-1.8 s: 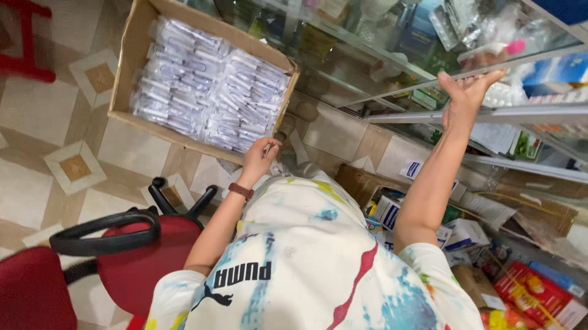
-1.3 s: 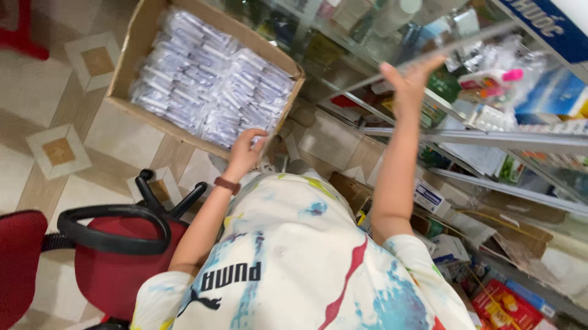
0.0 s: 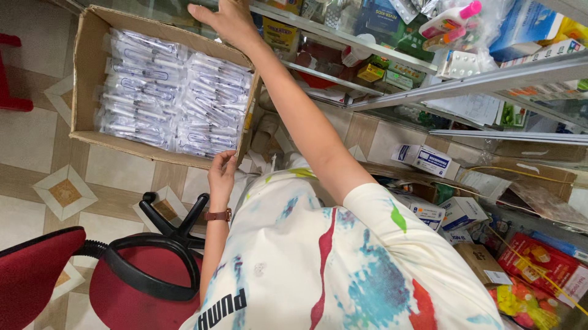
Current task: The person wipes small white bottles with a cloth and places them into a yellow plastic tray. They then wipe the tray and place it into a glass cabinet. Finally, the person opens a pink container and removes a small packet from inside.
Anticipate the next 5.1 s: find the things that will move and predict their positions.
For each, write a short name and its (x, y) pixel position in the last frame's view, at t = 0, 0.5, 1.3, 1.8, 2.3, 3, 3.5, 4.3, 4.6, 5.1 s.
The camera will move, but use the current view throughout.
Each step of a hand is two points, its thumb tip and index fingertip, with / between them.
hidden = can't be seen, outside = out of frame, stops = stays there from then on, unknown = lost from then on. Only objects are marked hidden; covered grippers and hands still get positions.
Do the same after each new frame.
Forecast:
sliding glass cabinet door: (189, 14) (188, 18) (229, 31) stops
pink and cream plastic jar: hidden hidden hidden hidden hidden (310, 88) (259, 132) (284, 225) (298, 281) (309, 304)
pink jar lid: hidden hidden hidden hidden hidden (341, 80) (267, 123) (303, 235) (314, 296) (330, 323)
left hand: (234, 158)/(234, 153) (234, 162)/(234, 157) (238, 150)/(241, 145) (276, 140)/(276, 134) (270, 146)/(270, 141) (265, 134)/(256, 116) (281, 152)/(247, 105) (259, 242)/(297, 212) (268, 287)/(314, 265) (283, 309)/(322, 277)

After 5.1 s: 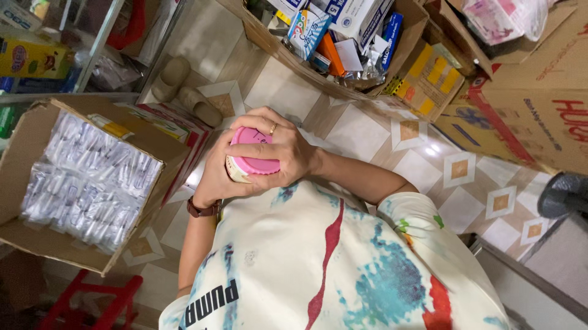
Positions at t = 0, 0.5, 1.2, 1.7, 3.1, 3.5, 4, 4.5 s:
pink and cream plastic jar: (246, 161) (254, 162) (179, 127) (187, 98) (222, 119) (239, 117) (253, 118) (268, 113)
pink jar lid: (254, 151) (263, 148) (182, 118) (180, 92) (258, 145) (261, 138) (274, 139) (287, 139)
silver foil packet: hidden hidden hidden hidden (220, 132) (228, 131) (244, 127) (258, 124)
left hand: (261, 185)/(246, 130) (275, 183)/(249, 121) (213, 153)/(180, 93) (211, 121)/(167, 70) (245, 135)/(196, 98) (259, 145)/(218, 95) (268, 144)/(234, 96) (282, 130)/(252, 86)
right hand: (250, 178)/(231, 150) (267, 167)/(240, 148) (177, 114)/(160, 91) (181, 100)/(175, 53) (260, 163)/(231, 149) (258, 154)/(231, 146) (279, 149)/(251, 142) (282, 145)/(250, 143)

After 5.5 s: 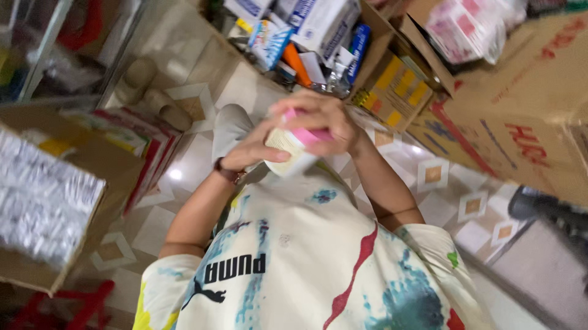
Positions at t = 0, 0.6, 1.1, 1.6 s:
pink and cream plastic jar: (291, 149) (395, 42) (440, 9) (429, 4)
pink jar lid: (308, 127) (412, 28) outside outside
left hand: (289, 158)/(298, 115) (389, 67)/(401, 9) (450, 29)/outside (442, 22)/outside
right hand: (307, 149)/(287, 126) (408, 21)/(408, 10) outside outside

